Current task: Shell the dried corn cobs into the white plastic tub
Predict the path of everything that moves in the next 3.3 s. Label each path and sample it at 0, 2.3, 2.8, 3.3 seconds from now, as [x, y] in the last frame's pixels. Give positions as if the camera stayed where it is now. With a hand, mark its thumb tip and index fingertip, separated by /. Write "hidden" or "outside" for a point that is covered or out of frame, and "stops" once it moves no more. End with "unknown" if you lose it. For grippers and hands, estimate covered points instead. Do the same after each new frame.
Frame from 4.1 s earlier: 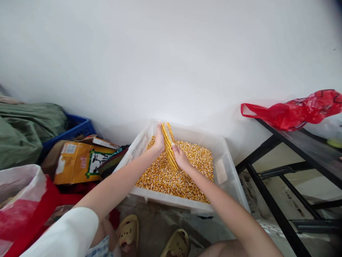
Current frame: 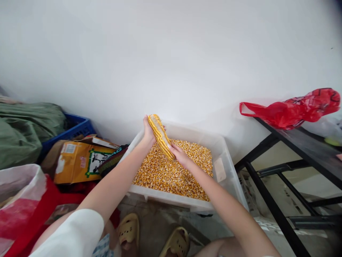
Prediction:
dried yellow corn cob: [161, 137] [172, 155] [174, 156] [176, 155]
right hand: [170, 147]/[165, 144] [176, 144]/[172, 145] [176, 144]/[174, 143] [178, 141]/[179, 140]

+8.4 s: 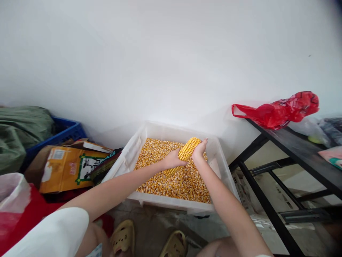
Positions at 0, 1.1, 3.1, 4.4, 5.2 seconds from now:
dried yellow corn cob: [181, 156] [183, 157] [179, 155] [176, 151] [173, 151]
left hand: [188, 164]/[187, 153] [189, 163]/[187, 154] [178, 163]/[177, 151] [181, 159]/[183, 148] [178, 157]/[180, 152]
right hand: [207, 139]/[197, 140] [207, 137]/[198, 139] [201, 141]/[193, 143] [197, 133]/[189, 136] [191, 135]/[186, 136]

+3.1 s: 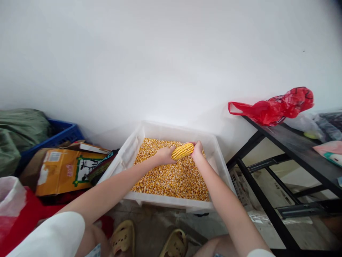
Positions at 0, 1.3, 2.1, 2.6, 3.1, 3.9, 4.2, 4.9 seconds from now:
dried yellow corn cob: [177, 154] [174, 151] [170, 150] [170, 148] [181, 152] [180, 150] [179, 152] [180, 154]
left hand: [176, 162]/[175, 151] [179, 158]/[180, 147] [175, 156]/[177, 151] [174, 154]/[175, 147] [179, 160]/[178, 148] [177, 158]/[178, 145] [179, 160]/[178, 147] [185, 161]/[181, 151]
right hand: [198, 140]/[191, 142] [194, 132]/[186, 135] [188, 134]/[184, 135] [188, 133]/[184, 135] [205, 138]/[195, 139] [202, 139]/[194, 138] [202, 136]/[194, 138] [200, 135]/[193, 136]

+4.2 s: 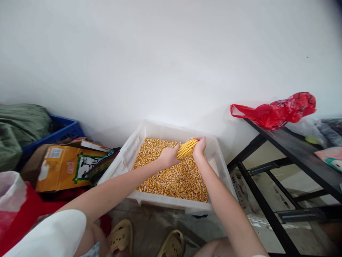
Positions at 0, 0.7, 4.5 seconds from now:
dried yellow corn cob: [180, 153] [182, 154] [163, 142]
left hand: [180, 161]/[180, 147] [186, 161]/[183, 151] [157, 128]/[165, 129]
right hand: [204, 137]/[196, 139] [202, 136]/[195, 137] [165, 147]/[166, 144]

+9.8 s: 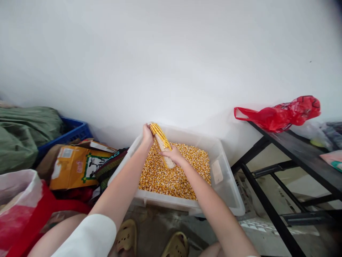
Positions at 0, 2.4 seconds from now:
dried yellow corn cob: [162, 144] [170, 148]
left hand: [147, 124]/[155, 126] [162, 125]/[164, 124]

